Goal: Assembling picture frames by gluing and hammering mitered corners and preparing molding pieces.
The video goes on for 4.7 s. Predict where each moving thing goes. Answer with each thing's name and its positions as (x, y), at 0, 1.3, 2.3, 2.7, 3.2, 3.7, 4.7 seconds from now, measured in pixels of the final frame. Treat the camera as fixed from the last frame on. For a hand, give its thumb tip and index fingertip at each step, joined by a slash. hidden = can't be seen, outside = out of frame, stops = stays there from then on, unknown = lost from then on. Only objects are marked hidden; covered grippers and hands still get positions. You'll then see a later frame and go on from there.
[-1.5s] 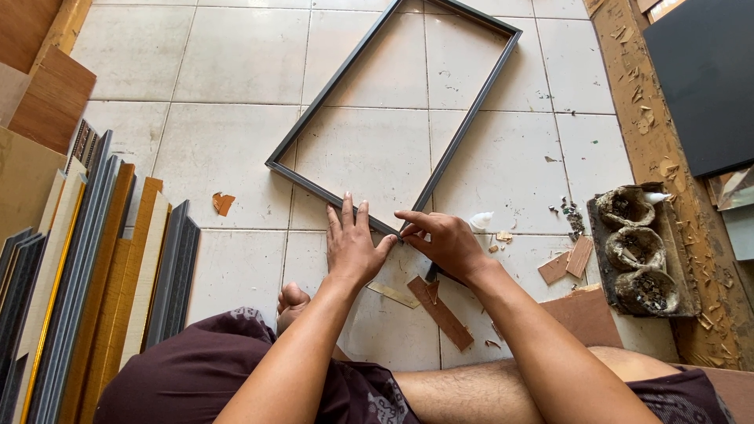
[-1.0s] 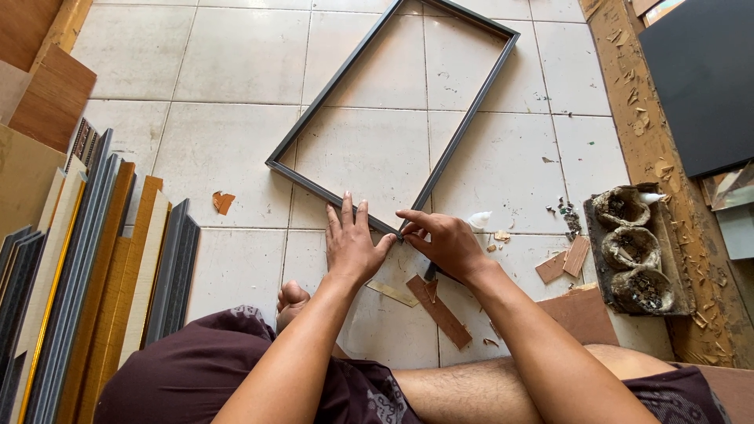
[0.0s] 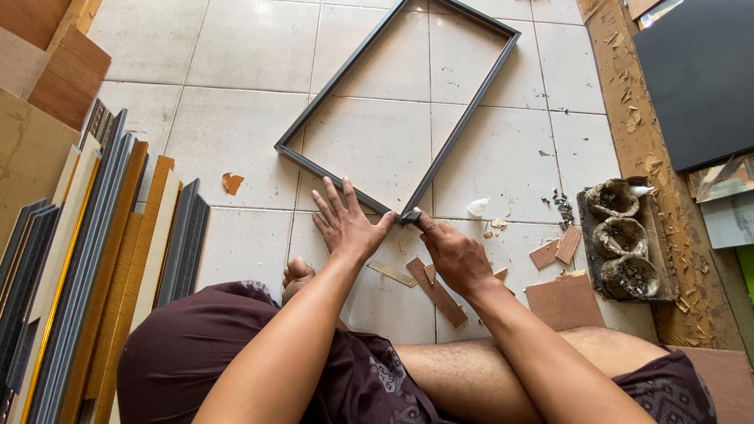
dark gray picture frame: (398, 101) (395, 100) (394, 100) (388, 119) (366, 122) (350, 117) (335, 100)
small wooden-handled hammer: (431, 233) (429, 222) (422, 233) (461, 280) (446, 266) (456, 266) (456, 266)
left hand: (395, 216)/(346, 181) (390, 220)/(337, 182) (389, 219)/(335, 182) (387, 204)/(368, 219) (337, 222)/(338, 205) (328, 204)/(295, 179) (360, 210)/(369, 180)
right hand: (425, 235)/(414, 210) (421, 228)/(420, 208) (415, 235)/(407, 215) (434, 250)/(444, 260) (442, 272)/(437, 261) (437, 249)/(432, 238) (376, 188)/(372, 185)

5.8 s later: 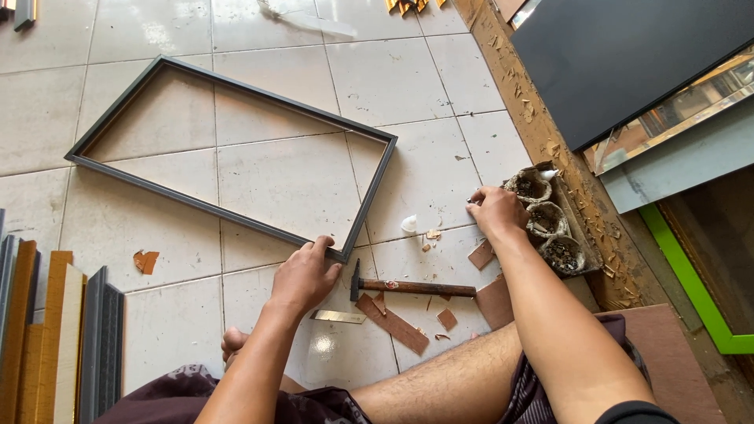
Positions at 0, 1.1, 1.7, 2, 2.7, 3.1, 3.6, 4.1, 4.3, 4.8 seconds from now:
small wooden-handled hammer: (410, 287) (410, 287) (410, 287) (410, 287) (410, 287) (410, 287) (381, 279) (358, 252) (350, 259) (352, 249)
left hand: (335, 269)/(330, 246) (322, 262)/(317, 243) (322, 261)/(315, 243) (323, 262)/(316, 244) (322, 263)/(315, 245) (321, 262)/(315, 247) (316, 260)/(311, 246) (324, 254)/(261, 229) stops
right hand: (472, 209)/(471, 203) (392, 199)/(397, 187) (345, 251)/(342, 244) (348, 252)/(338, 248) (343, 259)/(337, 252) (343, 256)/(337, 245) (377, 285)/(384, 276) (354, 256)/(357, 253) (343, 258)/(342, 258) (341, 254)/(348, 253)

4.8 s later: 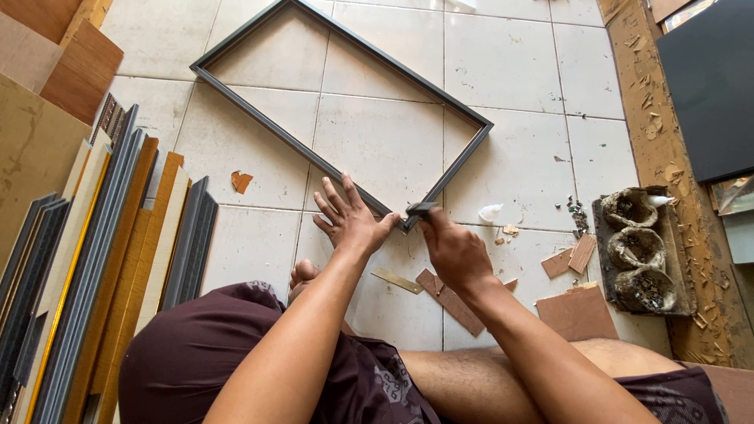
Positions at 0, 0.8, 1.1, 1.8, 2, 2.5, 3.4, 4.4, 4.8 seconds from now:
dark gray picture frame: (344, 107) (342, 106) (344, 107) (331, 99) (333, 96) (336, 93) (342, 102) (343, 109) (341, 109)
small wooden-handled hammer: (432, 221) (430, 223) (424, 236) (489, 292) stops
left hand: (397, 219)/(345, 175) (395, 218)/(344, 176) (394, 218)/(344, 177) (404, 226)/(362, 179) (403, 222)/(365, 184) (401, 217)/(366, 183) (397, 223)/(365, 184) stops
right hand: (420, 223)/(424, 224) (417, 224)/(421, 226) (410, 234)/(418, 231) (480, 265)/(473, 261) (568, 237)/(565, 229) (583, 219)/(583, 210) (537, 173)/(535, 165) (412, 231)/(402, 220) (411, 232)/(402, 209)

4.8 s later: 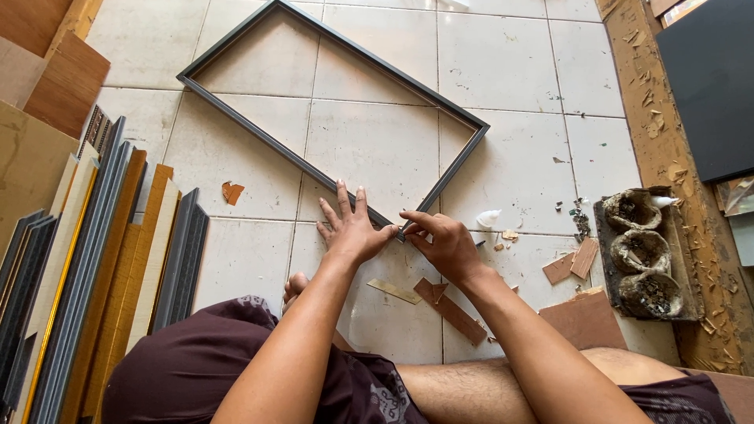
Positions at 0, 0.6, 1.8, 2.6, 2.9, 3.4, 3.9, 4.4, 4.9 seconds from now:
small wooden-handled hammer: (482, 244) (482, 244) (452, 243) (453, 263) (456, 264) (452, 251) (456, 259) (461, 266) (480, 291)
left hand: (395, 229)/(360, 193) (395, 229)/(360, 192) (389, 221)/(354, 182) (392, 221)/(343, 179) (393, 222)/(344, 179) (393, 222)/(344, 180) (390, 223)/(344, 182) (392, 224)/(347, 178) (377, 231)/(386, 222)
right hand: (411, 235)/(401, 213) (411, 237)/(404, 207) (441, 241)/(450, 233) (412, 234)/(410, 222) (408, 237)/(407, 225) (417, 222)/(422, 219) (413, 233)/(410, 222) (413, 235)/(416, 229) (456, 275)/(456, 274)

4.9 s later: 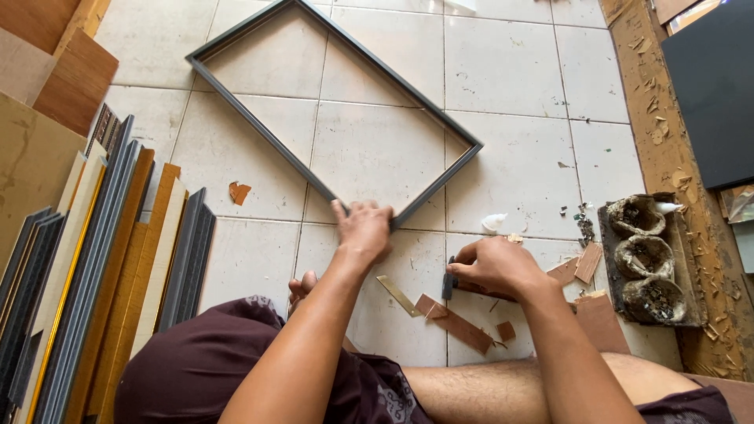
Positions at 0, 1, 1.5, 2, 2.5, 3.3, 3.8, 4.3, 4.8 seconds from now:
dark gray picture frame: (336, 110) (347, 97) (377, 99) (412, 101) (411, 101) (411, 106) stops
small wooden-handled hammer: (483, 287) (509, 289) stops
left hand: (380, 230)/(388, 221) (398, 229)/(398, 206) (415, 232)/(394, 221) (414, 230)/(402, 223) (411, 230)/(402, 225) (400, 224)/(397, 222) stops
right hand: (459, 273)/(458, 272) (446, 251)/(445, 252) (452, 257)/(453, 256) (576, 207)/(578, 201) (558, 205)/(563, 204) (418, 228)/(417, 217) (415, 233)/(411, 227) (416, 232)/(412, 225) (413, 237)/(412, 214)

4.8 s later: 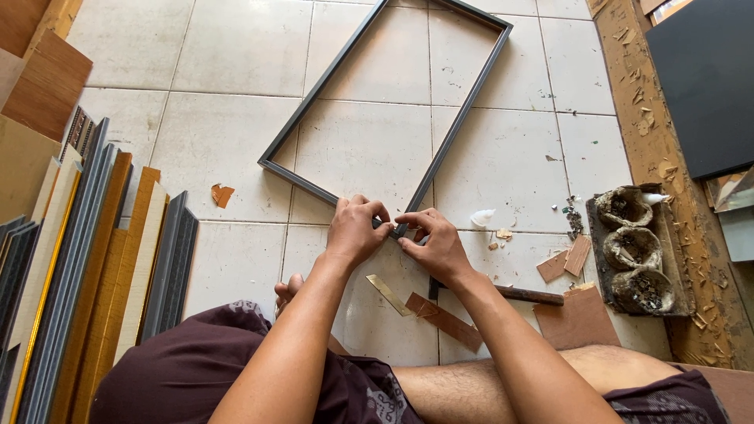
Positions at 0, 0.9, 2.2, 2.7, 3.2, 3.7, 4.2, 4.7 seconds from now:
small wooden-handled hammer: (496, 292) (496, 292) (496, 292) (496, 292) (496, 292) (496, 292) (474, 281) (429, 243)
left hand: (386, 228)/(383, 225) (388, 230)/(385, 226) (387, 230)/(384, 227) (386, 230)/(383, 227) (386, 231)/(383, 227) (385, 229)/(382, 226) (384, 215)/(369, 181) (389, 222)/(347, 173)
right hand: (400, 239)/(397, 215) (400, 231)/(399, 224) (405, 235)/(394, 222) (405, 233)/(401, 198) (403, 234)/(400, 198) (416, 232)/(417, 217) (456, 280)/(461, 272) (430, 241)/(418, 214)

